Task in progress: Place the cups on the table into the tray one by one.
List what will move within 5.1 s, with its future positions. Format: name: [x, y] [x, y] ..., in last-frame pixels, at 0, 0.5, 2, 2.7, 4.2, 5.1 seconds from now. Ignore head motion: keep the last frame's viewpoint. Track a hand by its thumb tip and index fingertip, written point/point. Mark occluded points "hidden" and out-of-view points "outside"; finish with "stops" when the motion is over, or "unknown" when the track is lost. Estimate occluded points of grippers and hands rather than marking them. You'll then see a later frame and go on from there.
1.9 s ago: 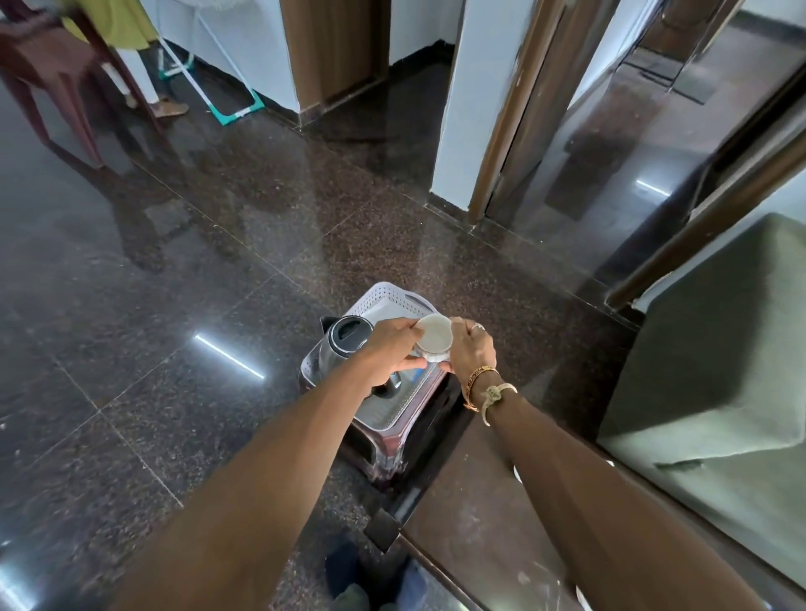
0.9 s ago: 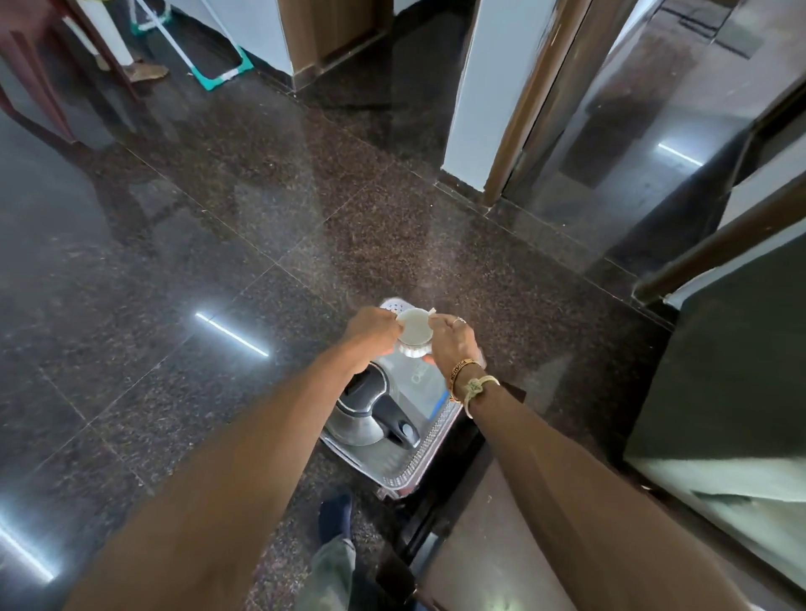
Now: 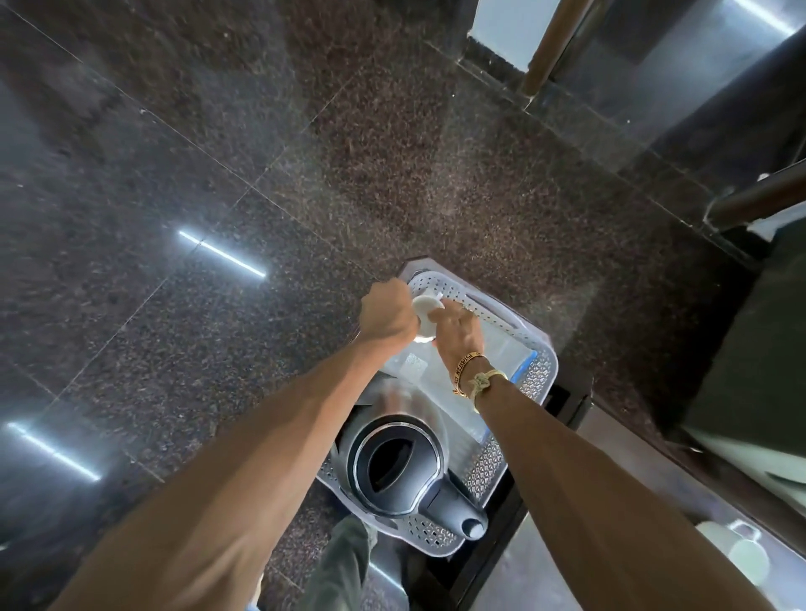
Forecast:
left hand: [405, 314]/[406, 308] [417, 324]/[415, 311] outside outside outside outside
right hand: [431, 320]/[422, 316] [443, 320]/[455, 302] outside outside outside outside

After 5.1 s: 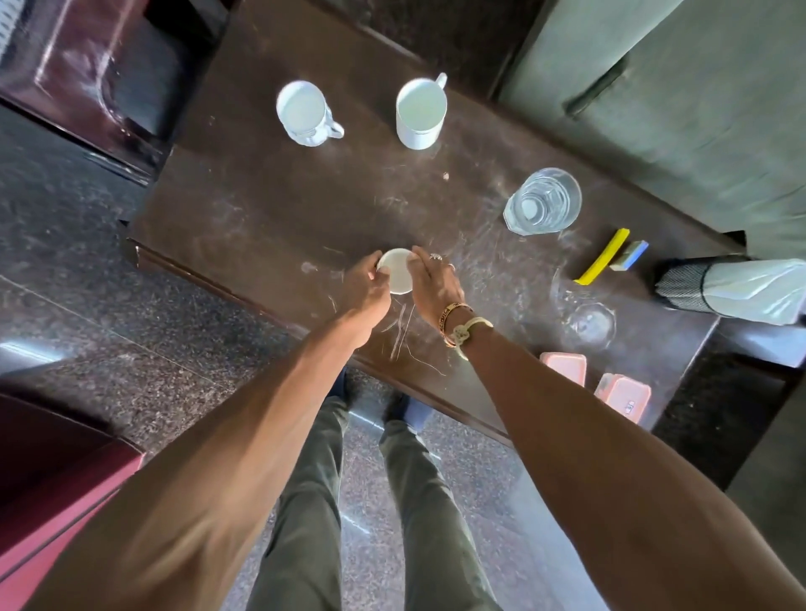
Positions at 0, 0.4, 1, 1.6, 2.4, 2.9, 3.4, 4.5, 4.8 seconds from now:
small white cup: [398, 271] [376, 267] outside outside outside hidden outside outside outside
left hand: [384, 270]/[381, 255] [362, 269]/[362, 249] outside unknown
right hand: [414, 258]/[413, 250] [395, 254]/[389, 243] outside unknown

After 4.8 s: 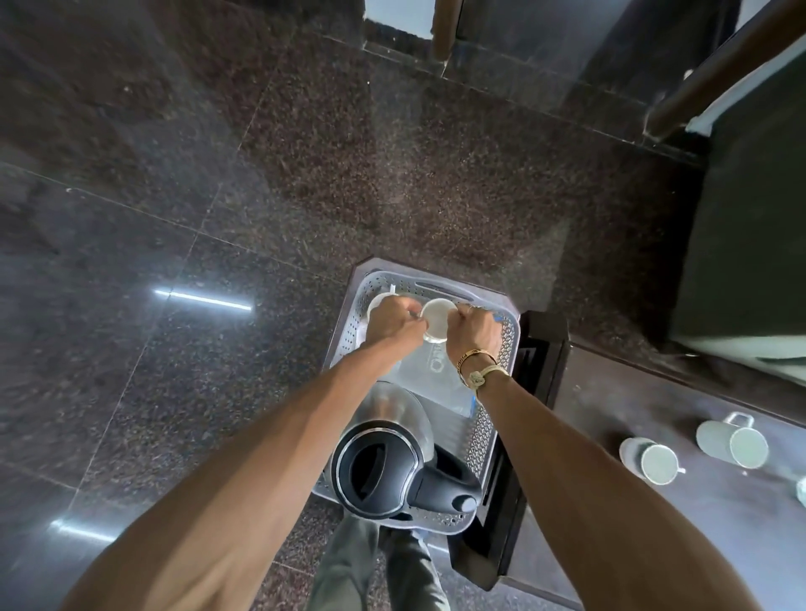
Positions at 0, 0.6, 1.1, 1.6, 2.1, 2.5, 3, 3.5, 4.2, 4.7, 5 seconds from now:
left hand: [426, 323]/[425, 315] [446, 326]/[439, 322] [696, 430]/[645, 406] outside outside outside outside outside outside outside outside
right hand: [456, 312]/[448, 322] [496, 319]/[499, 318] [725, 459]/[712, 538] outside outside outside outside outside outside outside outside

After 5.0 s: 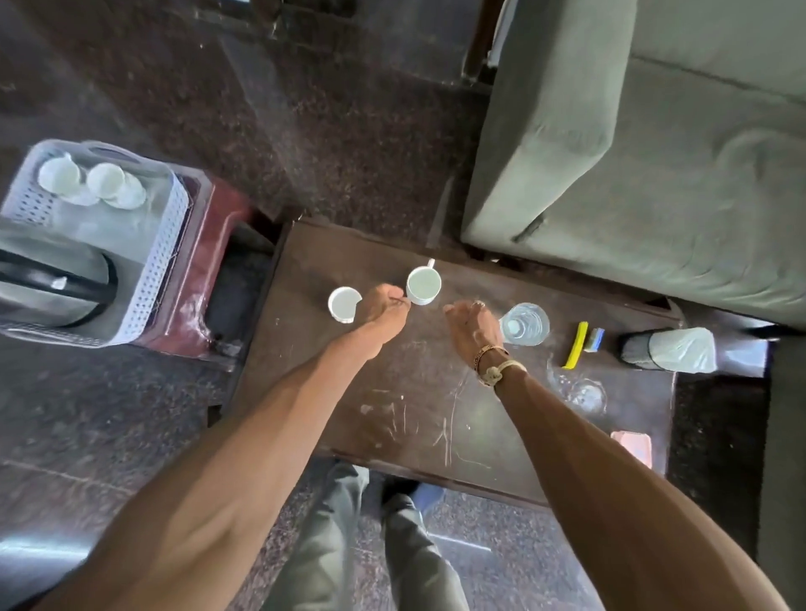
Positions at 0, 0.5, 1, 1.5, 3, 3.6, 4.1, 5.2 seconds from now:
tall pale mug: [423, 285] [423, 285] [426, 290] [392, 348] [35, 301] outside outside [43, 208]
left hand: [403, 302]/[398, 310] [406, 277]/[398, 266] [411, 289]/[411, 279] [377, 354]/[377, 331] [0, 319]/[26, 298] outside outside outside/[7, 218]
right hand: [451, 308]/[460, 327] [433, 280]/[443, 278] [439, 302]/[439, 280] [408, 361]/[402, 335] [32, 300]/[40, 278] outside outside [58, 205]/[64, 196]

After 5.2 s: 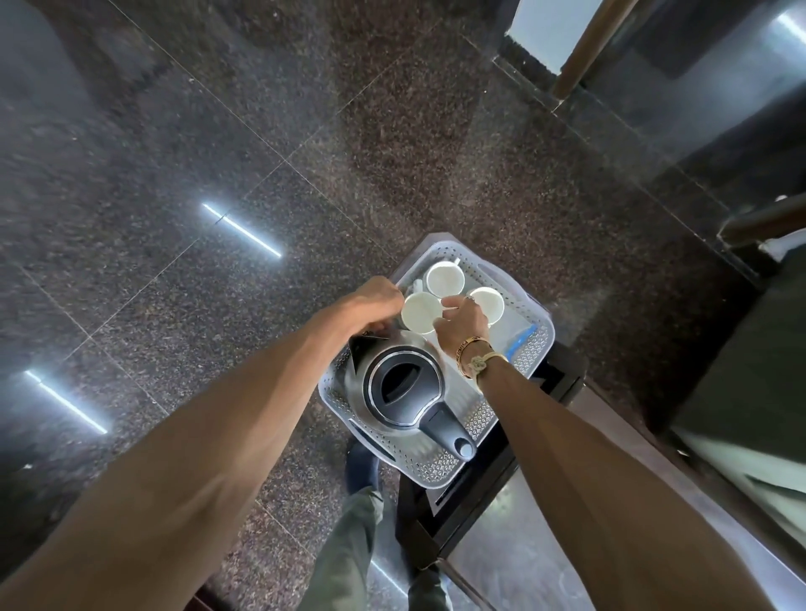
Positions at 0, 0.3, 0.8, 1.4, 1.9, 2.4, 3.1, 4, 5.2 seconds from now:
white cup with handle: [622, 520] [622, 520] [622, 520] [622, 520] [622, 520] [622, 520] [622, 520] [625, 535] [642, 562]
left hand: [389, 306]/[398, 317] [413, 295]/[418, 303] [676, 542]/[681, 542] outside outside outside [659, 594]/[663, 592] [607, 534]/[603, 519] [624, 573]/[598, 535]
right hand: [444, 322]/[442, 306] [481, 334]/[480, 324] [702, 534]/[676, 554] outside outside outside outside [628, 555]/[630, 535] [686, 597]/[659, 548]

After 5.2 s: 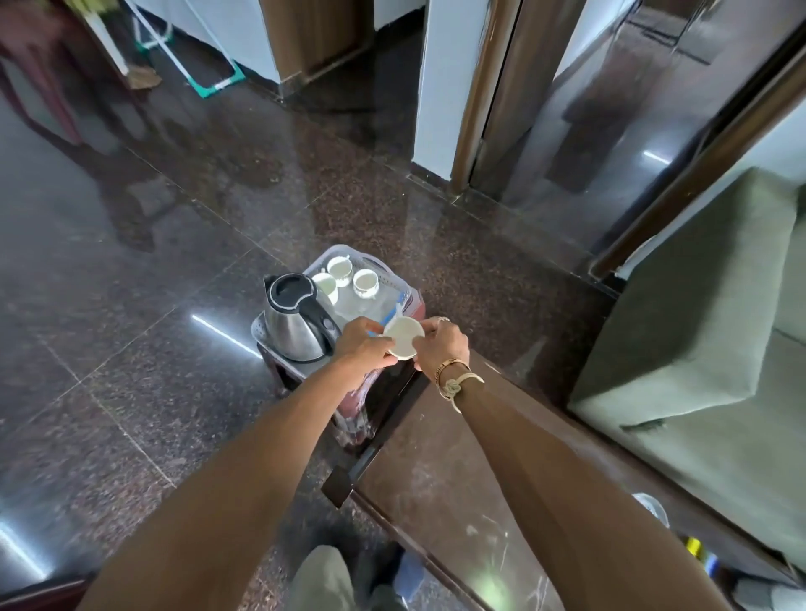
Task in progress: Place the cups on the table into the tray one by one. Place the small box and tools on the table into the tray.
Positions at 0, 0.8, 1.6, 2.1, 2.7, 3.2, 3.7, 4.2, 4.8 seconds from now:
white cup with handle: [403, 336] [346, 271] [343, 299] [350, 307] [350, 307] [350, 307] hidden hidden hidden
left hand: [397, 347]/[386, 334] [333, 259]/[336, 266] [323, 282]/[326, 286] [340, 272]/[342, 278] [428, 295]/[439, 299] [597, 493]/[590, 497] outside outside outside
right hand: [419, 342]/[413, 330] [360, 276]/[359, 269] [358, 305]/[358, 301] [362, 295]/[369, 296] [446, 292]/[438, 314] [635, 529]/[605, 538] outside outside outside

